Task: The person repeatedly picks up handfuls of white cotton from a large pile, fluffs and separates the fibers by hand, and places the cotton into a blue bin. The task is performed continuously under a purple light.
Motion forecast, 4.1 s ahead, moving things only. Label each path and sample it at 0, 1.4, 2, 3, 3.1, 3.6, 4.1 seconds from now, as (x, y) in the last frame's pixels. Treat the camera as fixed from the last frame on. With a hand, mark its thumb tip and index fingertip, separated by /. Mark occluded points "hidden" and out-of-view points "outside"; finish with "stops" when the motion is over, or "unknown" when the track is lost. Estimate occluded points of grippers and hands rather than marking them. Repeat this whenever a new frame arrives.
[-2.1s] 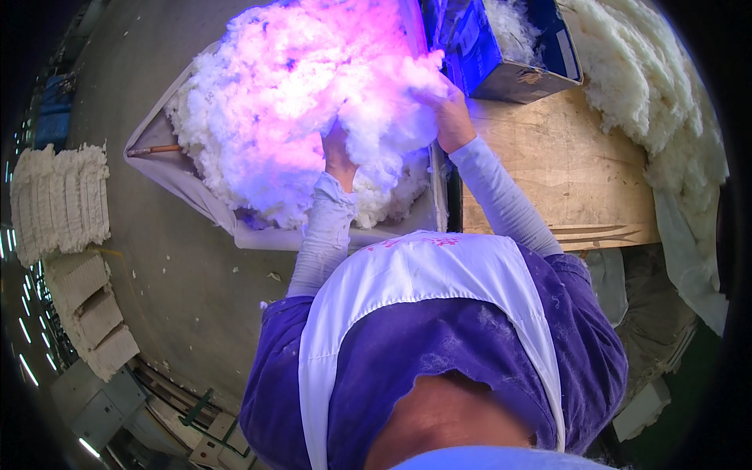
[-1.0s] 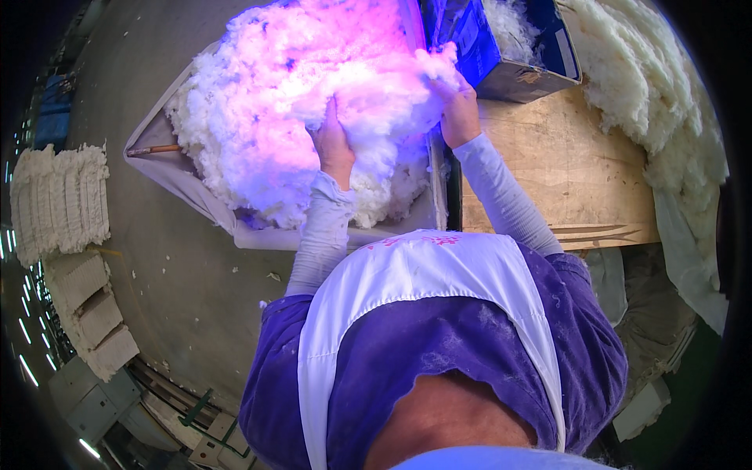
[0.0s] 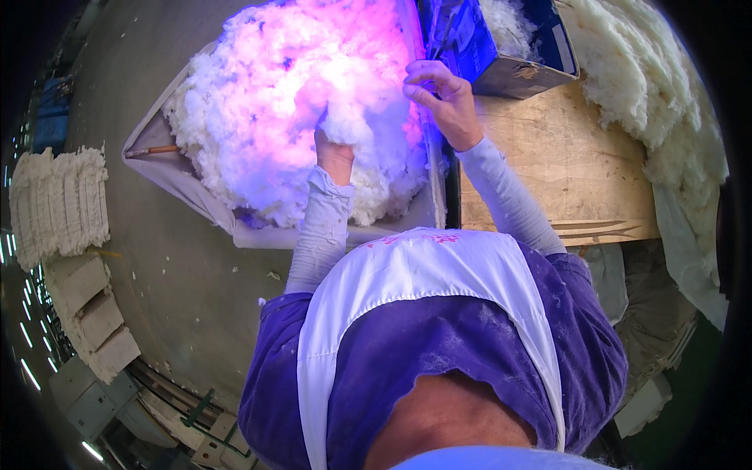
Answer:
small handful of white cotton: (349, 109) (351, 114) (375, 124) (342, 132) (341, 136) (328, 138) hidden
left hand: (325, 105)/(334, 105) (312, 110)/(328, 102) (385, 109)/(386, 100) (335, 118)/(333, 111) (331, 120)/(329, 113) (325, 125)/(321, 117) (303, 133)/(285, 125)
right hand: (405, 91)/(405, 79) (411, 88)/(411, 83) (393, 97)/(391, 90) (533, 27)/(535, 20) (540, 34)/(537, 28) (554, 63)/(554, 56) (566, 103)/(568, 96)

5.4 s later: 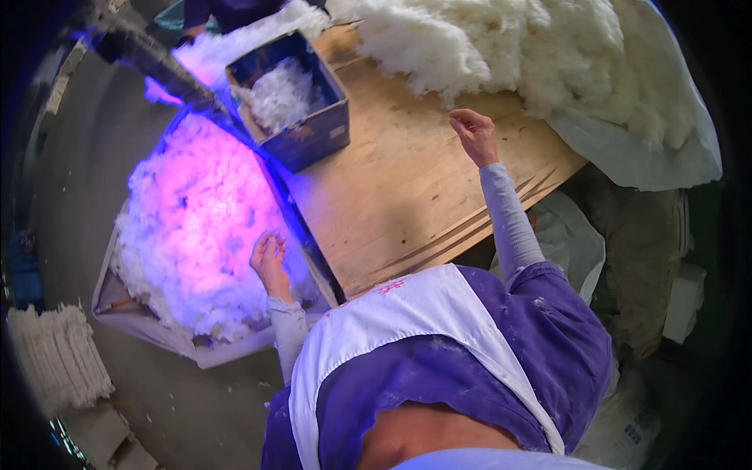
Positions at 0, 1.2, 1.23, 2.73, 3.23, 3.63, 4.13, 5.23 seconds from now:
large clump of white cotton: (421, 49) (419, 31) (422, 28) (433, 96) (402, 161) (388, 158) (412, 152) (452, 106)
left hand: (272, 239)/(270, 232) (289, 231)/(289, 227) (289, 229)/(290, 224) (423, 126)/(423, 119) (391, 214)/(394, 194) (379, 196)/(387, 178) (394, 197)/(402, 189) (427, 174)/(409, 133)
right hand: (452, 120)/(452, 116) (459, 53)/(457, 47) (462, 53)/(459, 46) (439, 164)/(437, 152) (407, 235)/(398, 214) (416, 189)/(414, 177) (429, 115)/(425, 104) (466, 118)/(465, 99)

